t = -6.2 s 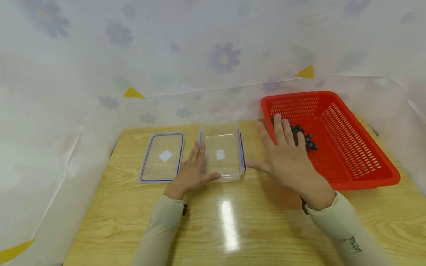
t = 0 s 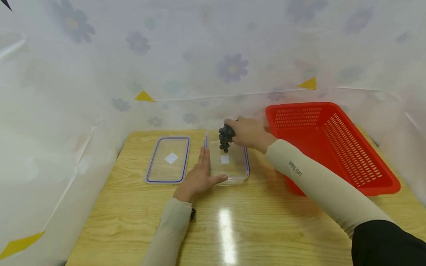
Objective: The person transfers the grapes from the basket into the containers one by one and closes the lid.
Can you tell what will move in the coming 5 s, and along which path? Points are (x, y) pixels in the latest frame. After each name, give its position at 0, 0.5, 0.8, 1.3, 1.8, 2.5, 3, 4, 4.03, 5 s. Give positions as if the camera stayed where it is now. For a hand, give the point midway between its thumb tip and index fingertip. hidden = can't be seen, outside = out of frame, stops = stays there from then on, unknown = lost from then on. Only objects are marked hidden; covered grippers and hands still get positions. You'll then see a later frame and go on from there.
bunch of dark grapes: (226, 137) (219, 150) (216, 151) (216, 153) (221, 158) (218, 156) (223, 158) (221, 156) (221, 157) (211, 154)
right hand: (231, 129) (228, 152) (225, 151) (216, 156) (221, 151) (218, 162) (215, 142) (211, 140) (212, 140) (190, 160)

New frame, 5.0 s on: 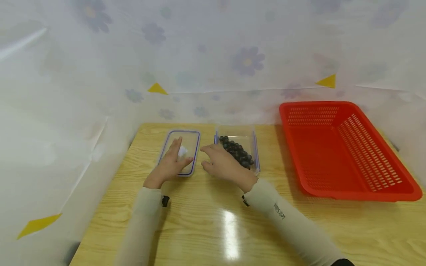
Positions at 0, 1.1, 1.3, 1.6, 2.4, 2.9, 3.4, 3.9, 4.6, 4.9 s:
clear lid with blue rim: (180, 151) (178, 153) (177, 152) (178, 146) (182, 127) (183, 121) (202, 124) (217, 128) (236, 142) (236, 146)
left hand: (189, 146) (169, 143) (167, 142) (166, 137) (162, 127) (164, 127) (176, 127) (196, 130) (219, 138) (221, 142)
right hand: (201, 155) (195, 144) (198, 143) (198, 139) (204, 123) (212, 117) (226, 124) (238, 131) (252, 143) (251, 149)

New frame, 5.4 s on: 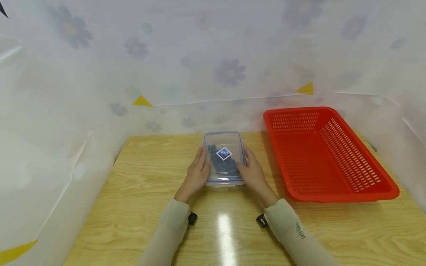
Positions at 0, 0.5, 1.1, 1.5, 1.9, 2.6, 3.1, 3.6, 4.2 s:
right hand: (243, 155) (246, 157) (245, 154) (245, 154) (244, 153) (234, 148) unknown

